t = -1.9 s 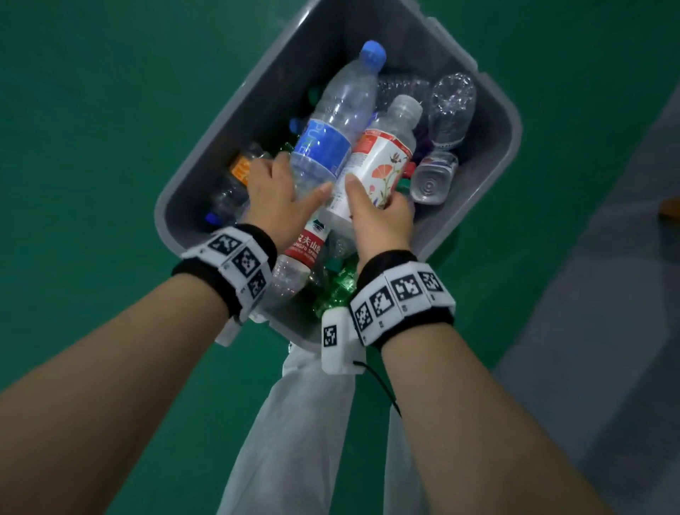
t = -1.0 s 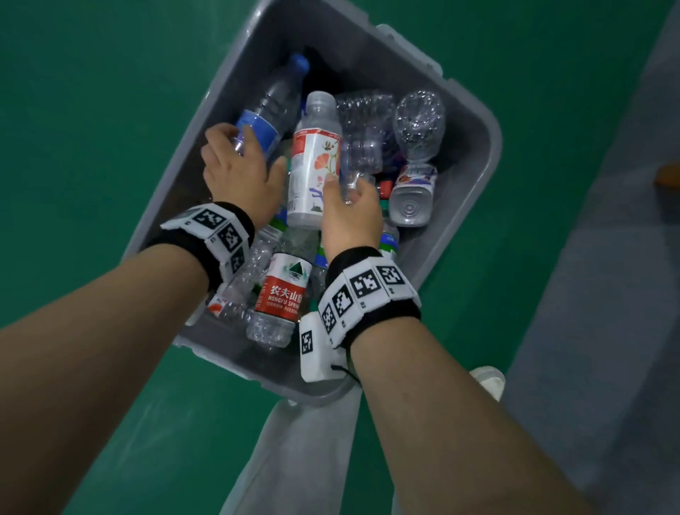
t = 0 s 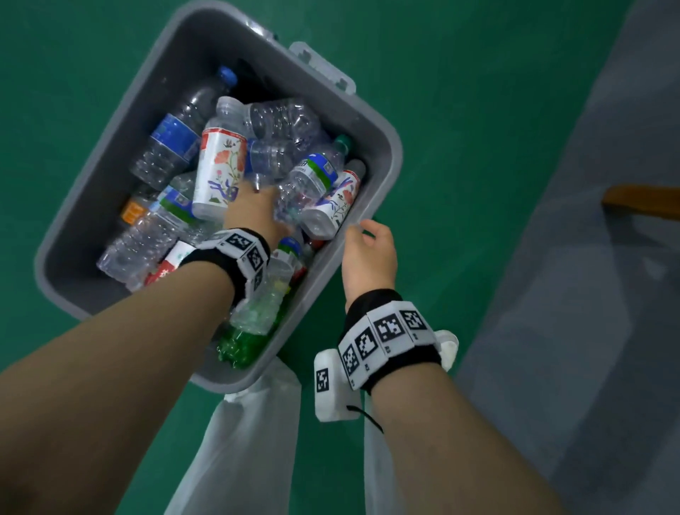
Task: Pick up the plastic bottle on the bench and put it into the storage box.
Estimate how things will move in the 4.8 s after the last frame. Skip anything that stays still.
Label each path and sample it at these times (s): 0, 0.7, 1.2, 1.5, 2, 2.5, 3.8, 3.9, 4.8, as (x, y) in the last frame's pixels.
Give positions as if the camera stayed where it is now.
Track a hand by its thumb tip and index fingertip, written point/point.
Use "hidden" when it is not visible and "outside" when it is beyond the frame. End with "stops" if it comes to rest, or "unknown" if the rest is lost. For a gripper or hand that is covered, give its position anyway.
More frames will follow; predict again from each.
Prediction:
clear white-cap bottle: hidden hidden hidden outside outside outside (502, 121) (436, 121) (256, 173)
green-cap bottle with blue-green label: hidden hidden hidden outside outside outside (581, 212) (525, 187) (328, 171)
left hand: (288, 230)/(272, 193) (281, 203)/(264, 191) (413, 222)/(404, 211) (626, 257)/(621, 249) outside outside (530, 174)/(483, 130) (451, 169)/(407, 129) (248, 207)/(201, 194)
right hand: (352, 228)/(359, 219) (355, 236)/(360, 228) (471, 253)/(468, 238) outside outside outside (604, 239)/(628, 228) (532, 216)/(568, 197) (300, 197)/(339, 193)

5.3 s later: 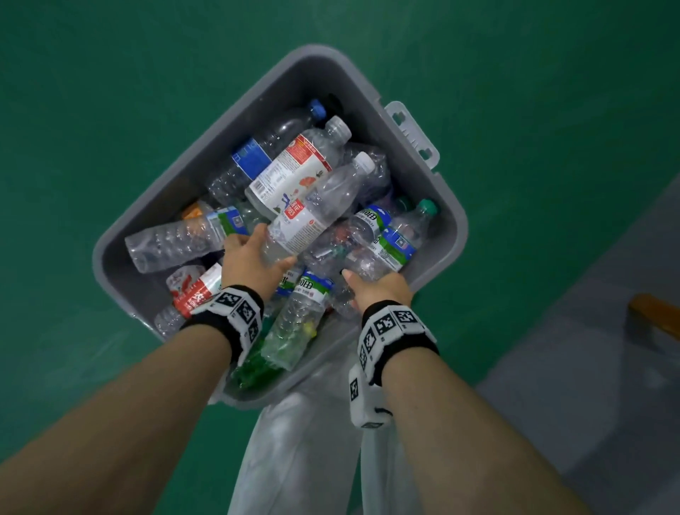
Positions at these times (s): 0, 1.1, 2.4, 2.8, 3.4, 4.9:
clear white-cap bottle: (317, 210) (306, 220) stops
green-cap bottle with blue-green label: hidden hidden outside outside outside (273, 294)
left hand: (294, 254)/(262, 221) (463, 256)/(464, 249) outside outside outside (272, 338)/(239, 285)
right hand: (344, 267)/(374, 280) (525, 278)/(526, 273) outside outside outside (266, 299)/(285, 328)

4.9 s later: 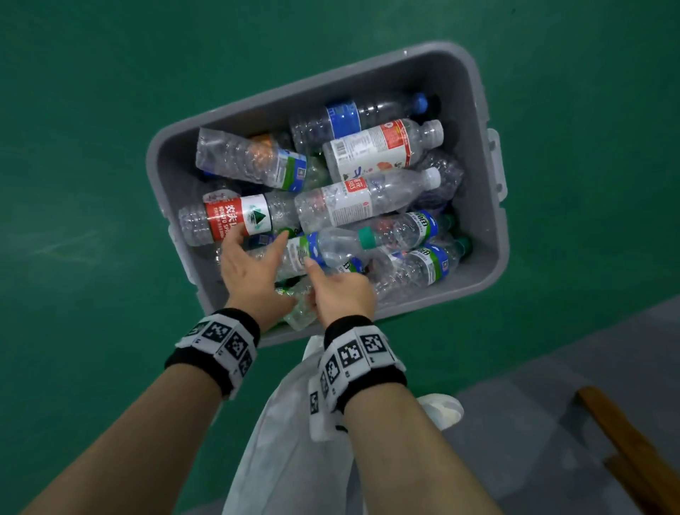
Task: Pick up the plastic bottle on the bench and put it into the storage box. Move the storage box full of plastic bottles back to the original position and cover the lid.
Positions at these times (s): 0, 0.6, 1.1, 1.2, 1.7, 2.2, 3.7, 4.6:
gray storage box: (329, 191) (329, 191) (329, 191) (329, 191) (329, 191) (329, 191) (360, 209) (374, 307)
left hand: (295, 292)/(285, 231) (340, 316)/(291, 227) (341, 308)/(298, 229) (340, 311)/(304, 231) (351, 306)/(317, 257) (326, 296)/(322, 243) (321, 137)/(300, 88) (318, 121)/(228, 10)
right hand: (310, 254)/(314, 288) (315, 229)/(364, 195) (317, 228)/(371, 198) (322, 237)/(376, 207) (353, 316)/(400, 286) (345, 306)/(384, 282) (385, 274)/(382, 319) outside

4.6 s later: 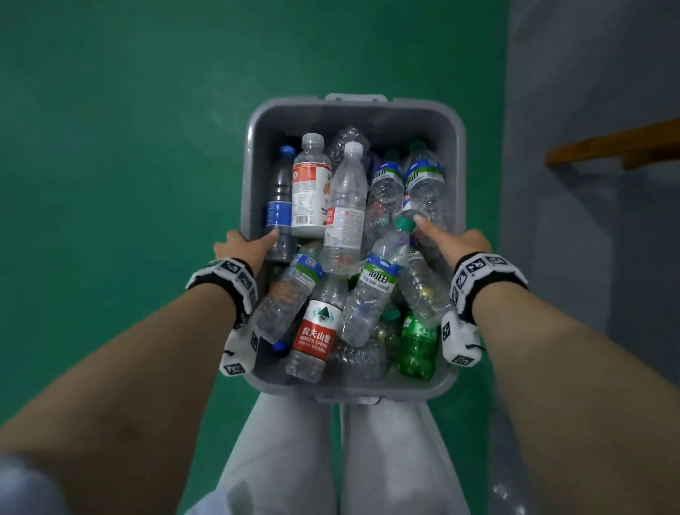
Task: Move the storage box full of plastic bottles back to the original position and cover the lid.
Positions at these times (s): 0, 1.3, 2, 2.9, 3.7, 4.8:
gray storage box: (353, 250) outside outside outside outside outside
left hand: (278, 229)/(239, 237) outside outside outside outside outside
right hand: (418, 214)/(463, 237) outside outside outside outside outside

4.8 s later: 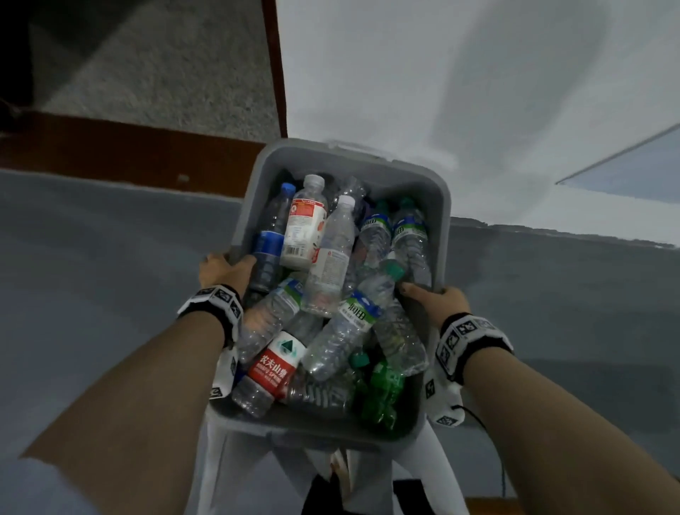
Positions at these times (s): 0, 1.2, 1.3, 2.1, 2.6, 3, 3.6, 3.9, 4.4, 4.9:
gray storage box: (335, 292) (332, 309) (331, 308) (323, 326) (323, 326) (323, 326) (323, 326) (323, 326) (323, 326) hidden
white box lid: (409, 154) (409, 154) (409, 154) (409, 154) (409, 154) (335, 197) (339, 233) (336, 251) (337, 270) (334, 295)
left hand: (255, 256)/(226, 260) (286, 314)/(270, 313) (285, 315)/(270, 311) (319, 181)/(321, 187) (319, 171)/(320, 166) (323, 173)/(324, 163) (326, 234)/(317, 239) (333, 269)/(321, 247) (328, 325)/(336, 279) (308, 372)/(337, 325)
right hand: (399, 281)/(429, 297) (363, 314)/(381, 320) (360, 311)/(380, 318) (357, 186)/(367, 168) (351, 178)/(359, 156) (350, 185)/(351, 178) (347, 239)/(346, 235) (351, 277)/(354, 273) (347, 322)/(355, 336) (334, 379)/(336, 386)

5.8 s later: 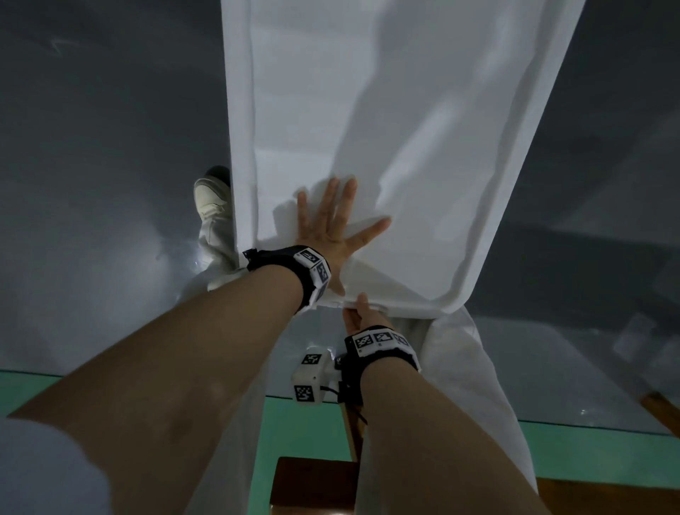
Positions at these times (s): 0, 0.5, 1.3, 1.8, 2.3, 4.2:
white box lid: (382, 133) (393, 134) (378, 139) (378, 136) (385, 128) (383, 107)
left hand: (342, 295)/(386, 209) (319, 279)/(394, 218) (323, 289)/(377, 213) (317, 286)/(374, 213) (325, 284)/(379, 208) (348, 209)/(388, 116)

